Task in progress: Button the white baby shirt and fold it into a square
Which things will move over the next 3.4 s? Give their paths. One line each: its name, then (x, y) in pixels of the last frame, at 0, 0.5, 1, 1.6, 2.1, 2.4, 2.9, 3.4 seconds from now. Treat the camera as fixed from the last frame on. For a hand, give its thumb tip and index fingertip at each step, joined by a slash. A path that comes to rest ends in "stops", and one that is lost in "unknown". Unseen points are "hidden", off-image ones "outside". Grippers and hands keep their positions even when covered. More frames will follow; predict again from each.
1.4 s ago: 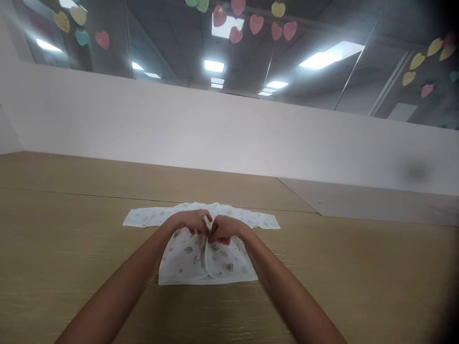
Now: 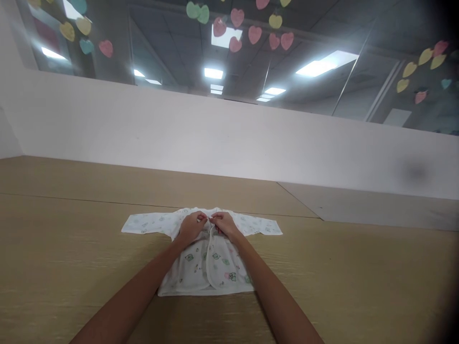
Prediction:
left hand: (205, 218)/(206, 218) (207, 215)/(207, 219) (204, 217)/(205, 218) (204, 222)/(208, 216) (209, 232)/(210, 221) stops
right hand: (211, 219)/(210, 219) (210, 219)/(209, 221) (210, 221)/(208, 222) (209, 229)/(215, 234) (218, 231)/(215, 232) stops

